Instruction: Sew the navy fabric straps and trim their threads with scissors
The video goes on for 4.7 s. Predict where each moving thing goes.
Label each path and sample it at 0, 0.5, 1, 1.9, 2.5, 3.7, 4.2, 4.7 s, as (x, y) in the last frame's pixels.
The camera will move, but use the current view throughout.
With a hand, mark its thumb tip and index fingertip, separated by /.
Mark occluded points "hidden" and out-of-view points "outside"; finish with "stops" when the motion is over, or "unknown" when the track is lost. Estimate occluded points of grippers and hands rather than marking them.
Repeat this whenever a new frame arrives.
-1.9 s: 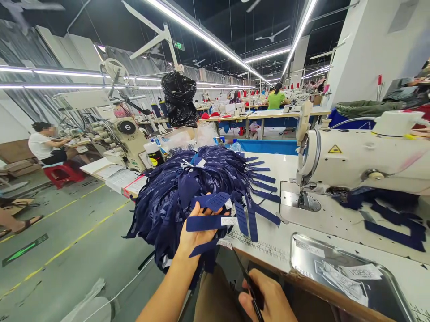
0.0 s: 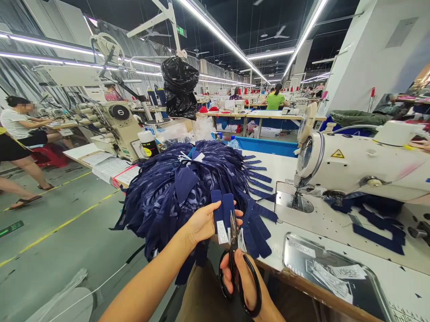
black-handled scissors: (236, 258) (240, 270) (240, 266) (238, 268) (239, 264) hidden hidden (245, 256)
navy straps with white labels: (223, 210) (222, 213) (222, 214) (215, 216) (218, 217) hidden hidden (232, 199)
left hand: (223, 202)/(236, 205) (223, 208)/(233, 208) (225, 211)/(230, 210) (218, 210)/(227, 212) (218, 205)/(229, 211) (243, 229)/(247, 235) (231, 257)/(236, 248) (235, 198)/(237, 202)
right hand: (238, 248)/(222, 266) (244, 264)/(224, 283) (244, 254)/(226, 280) (243, 258)/(225, 283) (242, 252)/(228, 279) unknown

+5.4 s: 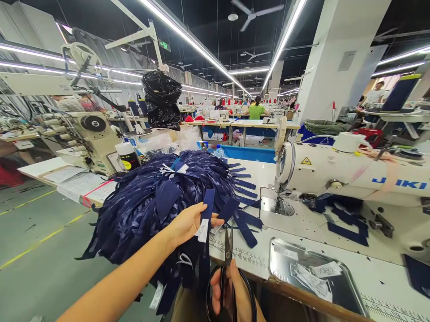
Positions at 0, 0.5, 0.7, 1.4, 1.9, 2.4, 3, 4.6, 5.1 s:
black-handled scissors: (228, 270) (236, 250) (239, 247) (239, 256) (238, 249) (236, 243) (236, 249) (385, 281) (361, 248)
navy straps with white labels: (208, 207) (223, 207) (225, 205) (219, 203) (225, 208) (221, 207) (215, 209) hidden hidden
left hand: (208, 208)/(215, 216) (230, 233)/(237, 221) (236, 228)/(233, 227) (227, 218)/(226, 216) (235, 227)/(233, 229) (230, 224)/(228, 225) (226, 222)/(225, 224) unknown
right hand: (235, 259)/(212, 284) (241, 235)/(222, 260) (245, 234)/(226, 256) (245, 241)/(225, 263) (245, 233)/(225, 256) (242, 228)/(224, 250) (241, 237)/(223, 259) (376, 278)/(391, 288) (368, 257)/(368, 253)

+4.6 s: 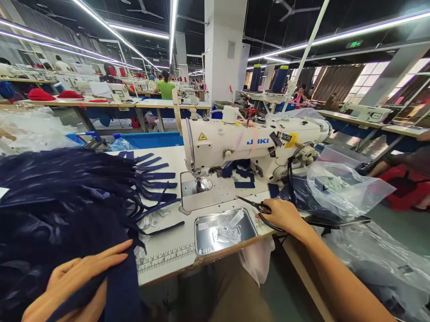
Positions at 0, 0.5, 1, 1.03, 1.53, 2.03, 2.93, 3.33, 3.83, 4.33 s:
black-handled scissors: (263, 211) (252, 197) (255, 206) stops
long navy strap: hidden hidden (143, 254) (140, 257) (130, 272) (62, 278) (88, 293) (60, 287) (154, 272) (154, 257)
small gray tailor's chalk: hidden hidden hidden hidden hidden hidden (148, 258) (164, 258) (176, 269) hidden
right hand: (260, 212)/(266, 213) (255, 201)/(255, 198) (234, 181)/(238, 183) (233, 182)/(237, 184) (237, 185)/(239, 188) unknown

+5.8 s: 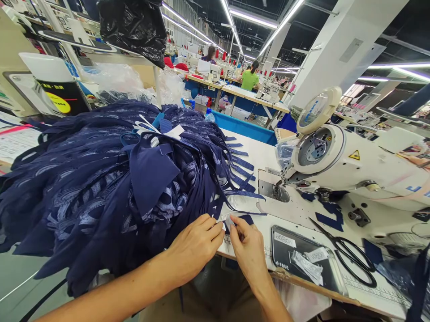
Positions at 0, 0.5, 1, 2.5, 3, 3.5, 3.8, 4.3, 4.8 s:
long navy strap: (236, 222) (238, 221) (237, 221) (240, 225) (242, 244) (234, 252) (228, 259) (236, 243) (237, 241)
small gray tailor's chalk: (230, 223) (232, 225) (230, 223) (247, 243) hidden hidden hidden hidden hidden
left hand: (217, 241)/(225, 237) (218, 240)/(225, 235) (218, 240)/(225, 236) (214, 237)/(226, 234) (228, 224)/(236, 224) unknown
right hand: (232, 225)/(229, 218) (235, 225)/(228, 221) (233, 226)/(228, 218) (255, 247)/(246, 232) (312, 240)/(308, 228) (350, 246)/(346, 247) (331, 263)/(323, 254) (246, 254)/(245, 253) (252, 254)/(246, 255)

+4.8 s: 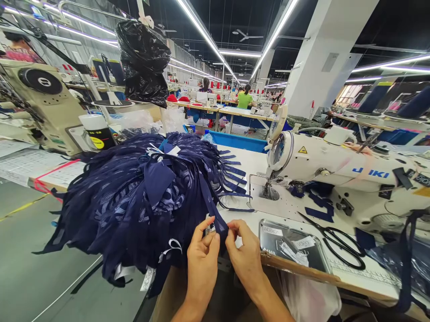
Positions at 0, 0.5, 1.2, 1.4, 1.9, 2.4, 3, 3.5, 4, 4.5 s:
long navy strap: (220, 224) (223, 225) (222, 226) (222, 225) (223, 225) (222, 224) (222, 226) (221, 226) (218, 229) (232, 223)
left hand: (221, 233)/(213, 219) (222, 233)/(216, 219) (220, 234)/(218, 219) (220, 233)/(218, 218) (223, 237)/(221, 221) (220, 234)/(219, 218) (221, 238)/(220, 221) (216, 238)/(219, 223) (215, 228)/(212, 215) (228, 226)/(223, 217)
right hand: (232, 232)/(227, 233) (233, 235)/(226, 238) (231, 236)/(226, 242) (232, 235)/(226, 239) (233, 235)/(226, 239) (231, 236)/(226, 242) (230, 236)/(224, 240) (227, 237)/(225, 243) (230, 235)/(225, 240) (285, 235)/(279, 238)

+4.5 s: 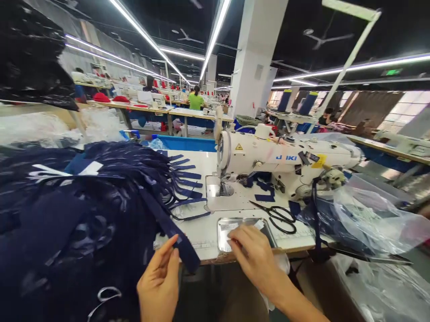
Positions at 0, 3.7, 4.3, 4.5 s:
black-handled scissors: (275, 214) hidden (218, 235) (216, 235)
long navy strap: (182, 244) (180, 254) (175, 255) (173, 256)
left hand: (176, 251)/(172, 240) (177, 254)/(172, 239) (172, 260)/(170, 242) (172, 259)/(170, 242)

